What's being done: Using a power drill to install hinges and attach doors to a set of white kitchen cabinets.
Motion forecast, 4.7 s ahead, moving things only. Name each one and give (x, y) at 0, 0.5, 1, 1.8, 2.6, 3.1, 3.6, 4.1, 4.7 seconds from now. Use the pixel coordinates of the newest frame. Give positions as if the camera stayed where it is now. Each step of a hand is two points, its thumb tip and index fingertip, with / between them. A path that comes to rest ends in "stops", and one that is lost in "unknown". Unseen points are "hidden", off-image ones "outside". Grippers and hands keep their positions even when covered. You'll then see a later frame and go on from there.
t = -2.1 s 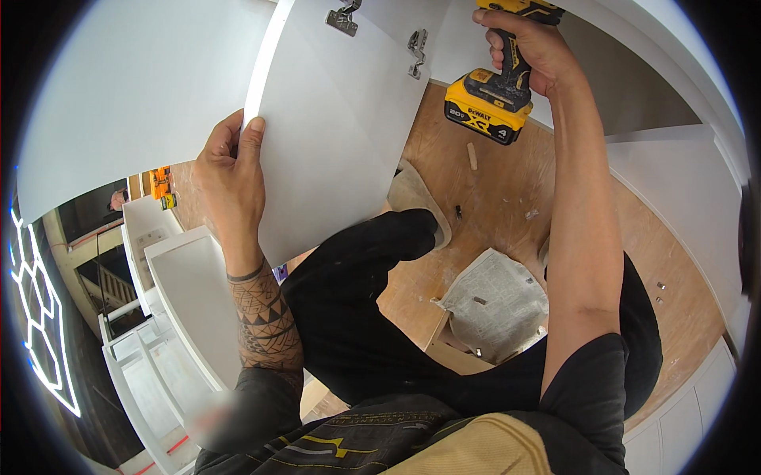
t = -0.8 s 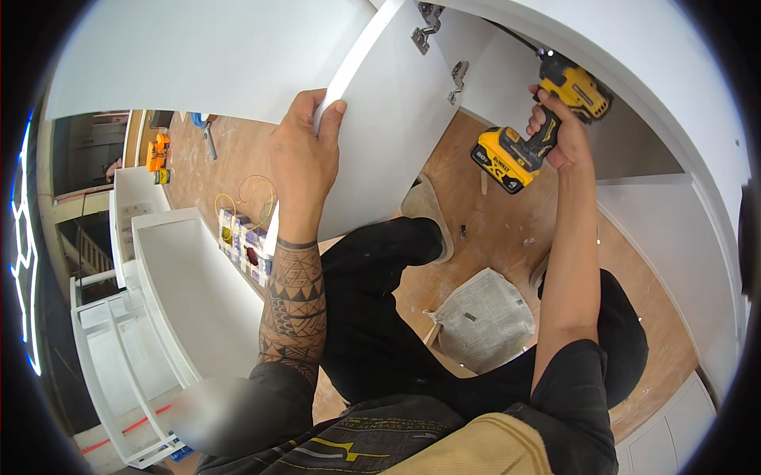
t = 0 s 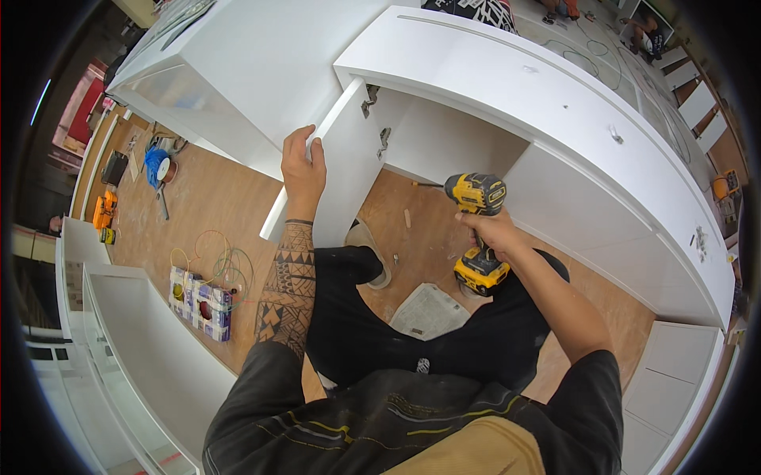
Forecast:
yellow and black cordless drill: (480, 228) (451, 231) (448, 230) (440, 232) (457, 235) (466, 230) (437, 196) (424, 191) (422, 191)
single small screw: (566, 107) (566, 107) (481, 122) (343, 166) (369, 151) (406, 147) (401, 134) (391, 139) (390, 140)
left hand: (319, 141)/(316, 129) (548, 123)/(554, 105) (523, 93)/(525, 90) (337, 162)/(344, 161) (363, 146)/(371, 147) (378, 124)/(373, 125) (411, 43)/(401, 26) (403, 43)/(395, 25) (402, 43)/(398, 27)
right hand: (457, 217)/(464, 215) (432, 210)/(439, 220) (429, 213)/(432, 219) (425, 214)/(424, 215) (447, 213)/(442, 212) (461, 208)/(453, 207) (434, 178)/(432, 182) (419, 175)/(417, 178) (418, 174)/(413, 177)

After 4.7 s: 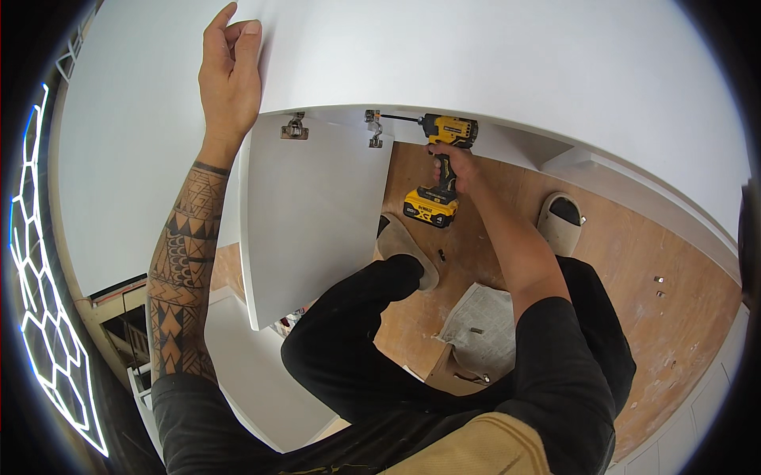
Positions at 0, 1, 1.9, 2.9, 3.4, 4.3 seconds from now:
yellow and black cordless drill: (444, 166) (445, 163) (442, 157) (475, 211) (475, 217) (470, 212)
single small screw: (377, 115) (374, 115) hidden hidden hidden (405, 131)
left hand: (252, 30)/(242, 7) (249, 25)/(233, 7) (225, 25)/(211, 7) (404, 182)/(402, 173) (412, 157)/(413, 155) (399, 131)/(404, 130)
right hand: (430, 147)/(427, 150) (429, 145)/(431, 147) (425, 142)/(428, 143) (467, 195)/(467, 192) (469, 200)/(468, 196) (464, 195)/(461, 191)

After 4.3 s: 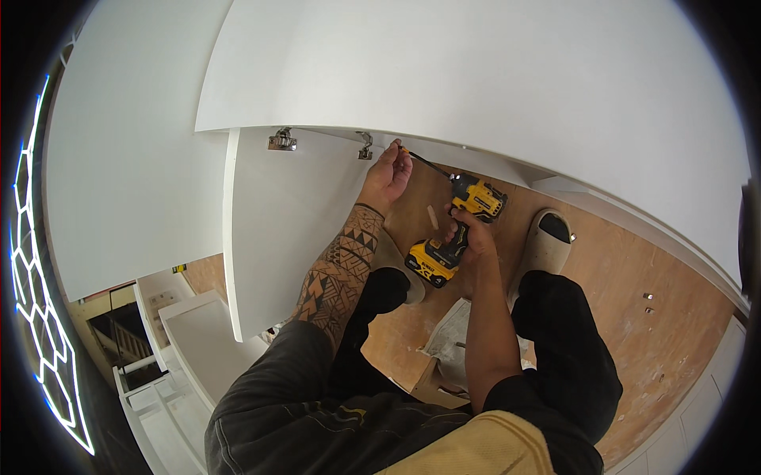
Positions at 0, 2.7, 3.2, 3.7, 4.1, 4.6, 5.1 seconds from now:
yellow and black cordless drill: (459, 229) (434, 221) (435, 218) (428, 201) (438, 278) (473, 346) hidden
left hand: (392, 144)/(398, 144) (394, 198)/(372, 182) (390, 200)/(367, 181) (351, 327)/(329, 293) unknown
right hand: (454, 212)/(451, 208) (442, 163)/(440, 164) (438, 156)/(436, 157) (420, 173)/(419, 176) (422, 248)/(426, 255) (453, 368)/(465, 345) unknown

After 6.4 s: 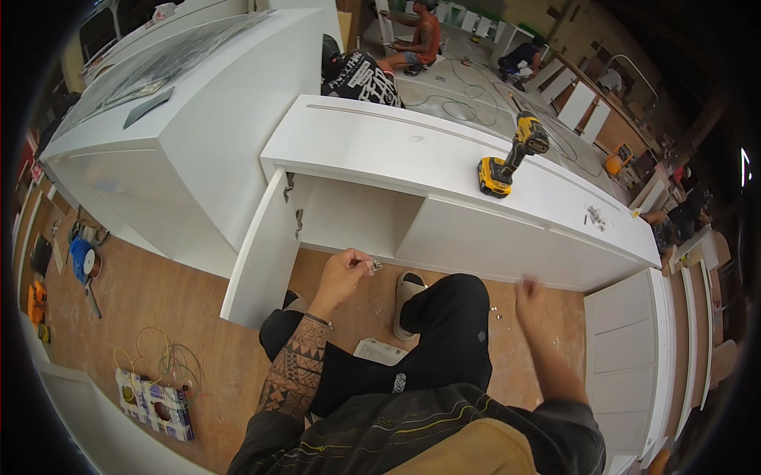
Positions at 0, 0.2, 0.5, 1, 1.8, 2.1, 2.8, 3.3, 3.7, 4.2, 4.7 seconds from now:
small bunch of metal screws: (373, 265) (376, 269) (379, 270) (371, 272) (372, 267) (384, 268) (399, 253) (384, 207) (409, 146) stops
left hand: (372, 262)/(372, 261) (368, 268)/(369, 267) (372, 268)/(373, 267) (363, 266)/(364, 266) (367, 261)/(368, 260) (373, 262)/(375, 262) (392, 246)/(393, 245) (375, 231)/(377, 228) (371, 238)/(373, 239) stops
right hand: (520, 287)/(526, 284) (475, 427)/(474, 425) (477, 444)/(475, 445) (471, 450)/(469, 450) (492, 443)/(489, 444) (522, 351)/(525, 343) (399, 243)/(396, 243) (390, 199)/(391, 199) (412, 141)/(412, 140) (419, 149)/(418, 147) (422, 143)/(423, 142)

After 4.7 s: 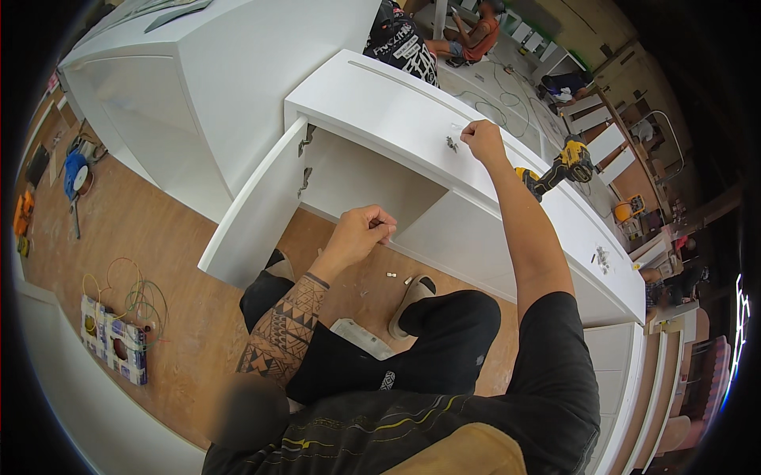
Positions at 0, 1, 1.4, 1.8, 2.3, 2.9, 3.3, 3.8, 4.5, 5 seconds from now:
yellow and black cordless drill: (554, 173) (554, 173) (554, 173) (547, 173) (543, 187) (432, 289) (418, 296) (416, 303) (400, 293) (399, 285)
left hand: (392, 226)/(390, 228) (395, 228)/(390, 223) (408, 220)/(415, 223) (403, 220)/(413, 218) (398, 201)/(402, 203) (396, 193)/(398, 196) (370, 193)/(373, 198) (366, 202)/(367, 207) (384, 73)/(362, 71) (455, 59)/(450, 41)
right hand: (464, 137)/(465, 136) (470, 151)/(471, 155) (413, 230)/(416, 219) (537, 180)/(573, 185) (551, 168)/(553, 167) (444, 266)/(432, 260) (419, 277)/(412, 263) (413, 282)/(403, 273) (399, 267)/(391, 267) (396, 262)/(390, 263)

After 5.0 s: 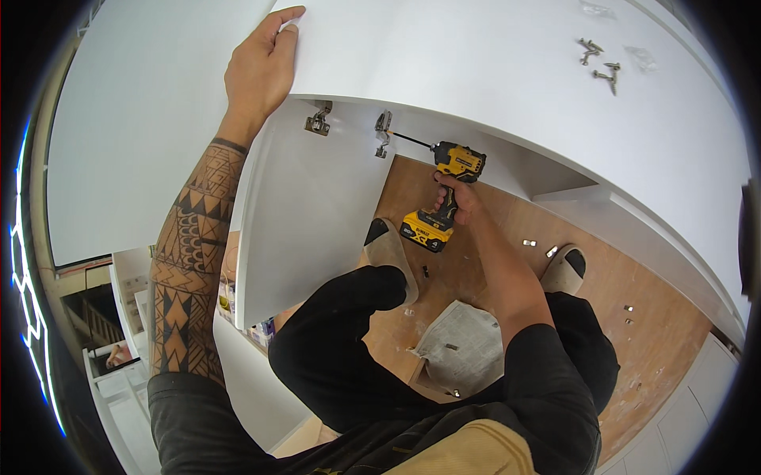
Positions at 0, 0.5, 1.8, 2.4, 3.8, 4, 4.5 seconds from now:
yellow and black cordless drill: (447, 197) (448, 196) (448, 208) (486, 275) (473, 308) (483, 306) (484, 307)
left hand: (293, 31)/(301, 16) (296, 24)/(306, 8) (311, 9)/(320, 1) (364, 202)/(368, 182) (312, 135)/(322, 135) (315, 138)/(323, 136) (325, 129)/(344, 134)
right hand: (437, 176)/(436, 178) (437, 175)/(438, 177) (435, 184)/(440, 186) (457, 233)/(468, 238) (444, 280)/(447, 293) (452, 274)/(457, 288) (459, 270)/(464, 270)

